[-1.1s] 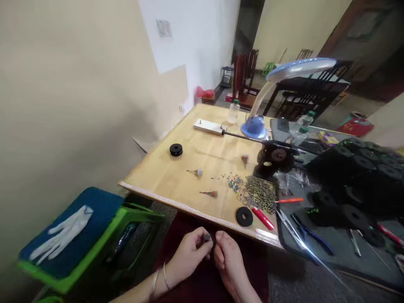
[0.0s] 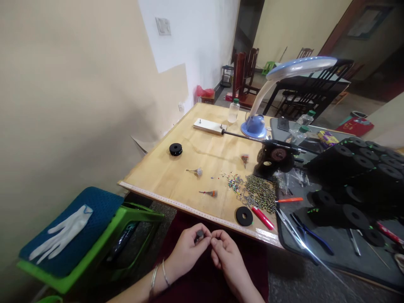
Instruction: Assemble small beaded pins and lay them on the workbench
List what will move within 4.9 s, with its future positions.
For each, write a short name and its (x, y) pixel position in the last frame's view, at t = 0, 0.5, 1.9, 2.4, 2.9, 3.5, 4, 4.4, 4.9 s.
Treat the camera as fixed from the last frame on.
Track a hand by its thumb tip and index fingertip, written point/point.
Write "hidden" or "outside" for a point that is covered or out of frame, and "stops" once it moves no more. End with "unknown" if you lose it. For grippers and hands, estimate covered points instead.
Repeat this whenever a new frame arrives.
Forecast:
gray-tipped pin bundle with white stem: (199, 235) (198, 229) (198, 233) (183, 193) (188, 191) stops
left hand: (210, 237)/(210, 242) (205, 229)/(207, 232) (212, 232)/(211, 240) (187, 193)/(189, 191) (210, 193)/(212, 192) (241, 196)/(240, 199) (231, 228)/(227, 226) (223, 232)/(217, 228) (222, 231)/(217, 228)
right hand: (211, 236)/(210, 240) (213, 251)/(213, 252) (210, 232)/(207, 233) (223, 229)/(226, 237) (233, 229)/(231, 234) (239, 233)/(234, 239) (233, 238)/(231, 244) (219, 239)/(221, 249) (219, 238)/(221, 248)

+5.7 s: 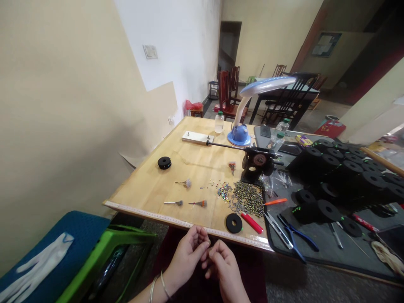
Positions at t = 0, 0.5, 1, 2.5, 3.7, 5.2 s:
gray-tipped pin bundle with white stem: (177, 203) (177, 203) (177, 203) (177, 203) (177, 203) (197, 255)
left hand: (210, 240)/(206, 239) (204, 246)/(210, 241) (205, 245)/(207, 241) (167, 223)/(165, 233) (184, 219)/(185, 226) (204, 255)/(199, 259)
right hand: (208, 247)/(211, 258) (209, 245)/(210, 254) (206, 246)/(208, 258) (219, 234)/(213, 231) (203, 248)/(206, 258) (201, 246)/(204, 256)

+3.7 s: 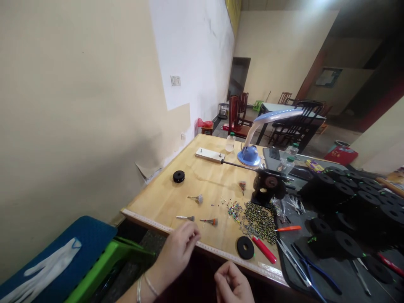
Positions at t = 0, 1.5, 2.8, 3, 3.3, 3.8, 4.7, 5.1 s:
gray-tipped pin bundle with white stem: (188, 218) (208, 279) (202, 271) (203, 270) (202, 270) (204, 273) (206, 277) (201, 277)
left hand: (199, 236)/(200, 244) (216, 279)/(210, 284) (211, 273)/(206, 278) (212, 273)/(207, 278) (212, 272)/(207, 276) (211, 278)/(208, 282) (214, 282)/(210, 285) (214, 281)/(214, 288)
right hand: (217, 270)/(217, 283) (214, 268)/(215, 281) (209, 275)/(213, 293) (209, 276)/(213, 292) (209, 277)/(212, 293) (211, 273)/(213, 290) (218, 267)/(218, 281) (216, 270)/(219, 281)

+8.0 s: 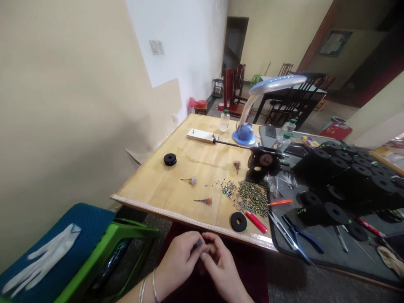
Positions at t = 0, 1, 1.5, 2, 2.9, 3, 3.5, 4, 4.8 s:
gray-tipped pin bundle with white stem: (198, 244) (183, 199) (180, 202) stops
orange-tipped pin bundle: (206, 201) (206, 201) (208, 202) (209, 238) (205, 245) (203, 245) (198, 242) (199, 242) (203, 247)
left hand: (205, 244)/(203, 255) (178, 204)/(187, 193) (204, 202)/(211, 202) (216, 243)/(215, 244) (216, 249)/(212, 252) (216, 248)/(211, 253) (210, 242)/(207, 247) (211, 244)/(207, 249) (212, 250)/(210, 256)
right hand: (202, 253)/(201, 239) (217, 241)/(215, 248) (221, 241)/(218, 249) (221, 241)/(218, 250) (215, 242)/(215, 251) (214, 244)/(215, 253) (211, 248)/(213, 260) (211, 248)/(213, 260) (218, 241)/(216, 251)

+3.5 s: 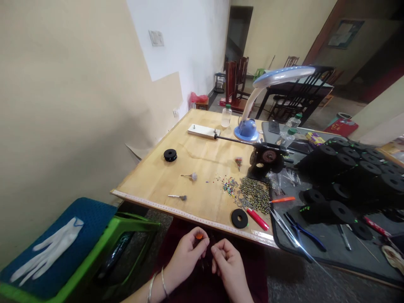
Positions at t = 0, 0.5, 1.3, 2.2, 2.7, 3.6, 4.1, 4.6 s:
orange-tipped pin bundle: (199, 237) (200, 238) (204, 242) (199, 234) (188, 221) (203, 238) (208, 203) (207, 197)
left hand: (211, 238)/(207, 242) (211, 239)/(208, 245) (212, 246)/(211, 251) (208, 232)/(211, 237) (193, 219)/(199, 215) (212, 239)/(211, 248) (204, 207)/(212, 201) (176, 200)/(185, 196)
right hand: (212, 244)/(214, 255) (211, 244)/(213, 256) (219, 237)/(217, 247) (209, 254)/(212, 260) (216, 246)/(219, 254) (211, 241)/(208, 233) unknown

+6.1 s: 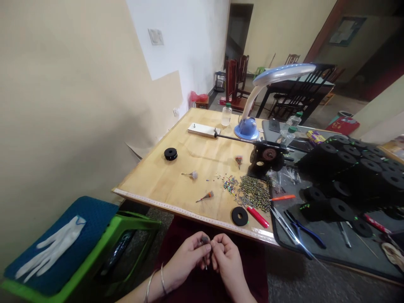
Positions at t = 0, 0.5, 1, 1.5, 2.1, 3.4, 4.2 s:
gray-tipped pin bundle with white stem: (205, 242) (202, 238) (201, 236) (203, 240) (206, 243) (200, 231) (201, 235)
left hand: (214, 245)/(209, 248) (211, 239)/(206, 243) (209, 239)/(206, 243) (209, 242)/(208, 246) (211, 247)/(210, 252) (207, 231)/(206, 239) (211, 240)/(209, 244)
right hand: (212, 238)/(213, 247) (212, 242)/(212, 255) (210, 241)/(212, 255) (211, 240)/(211, 252) (217, 236)/(217, 245) (213, 254)/(216, 258) (214, 249)/(216, 258)

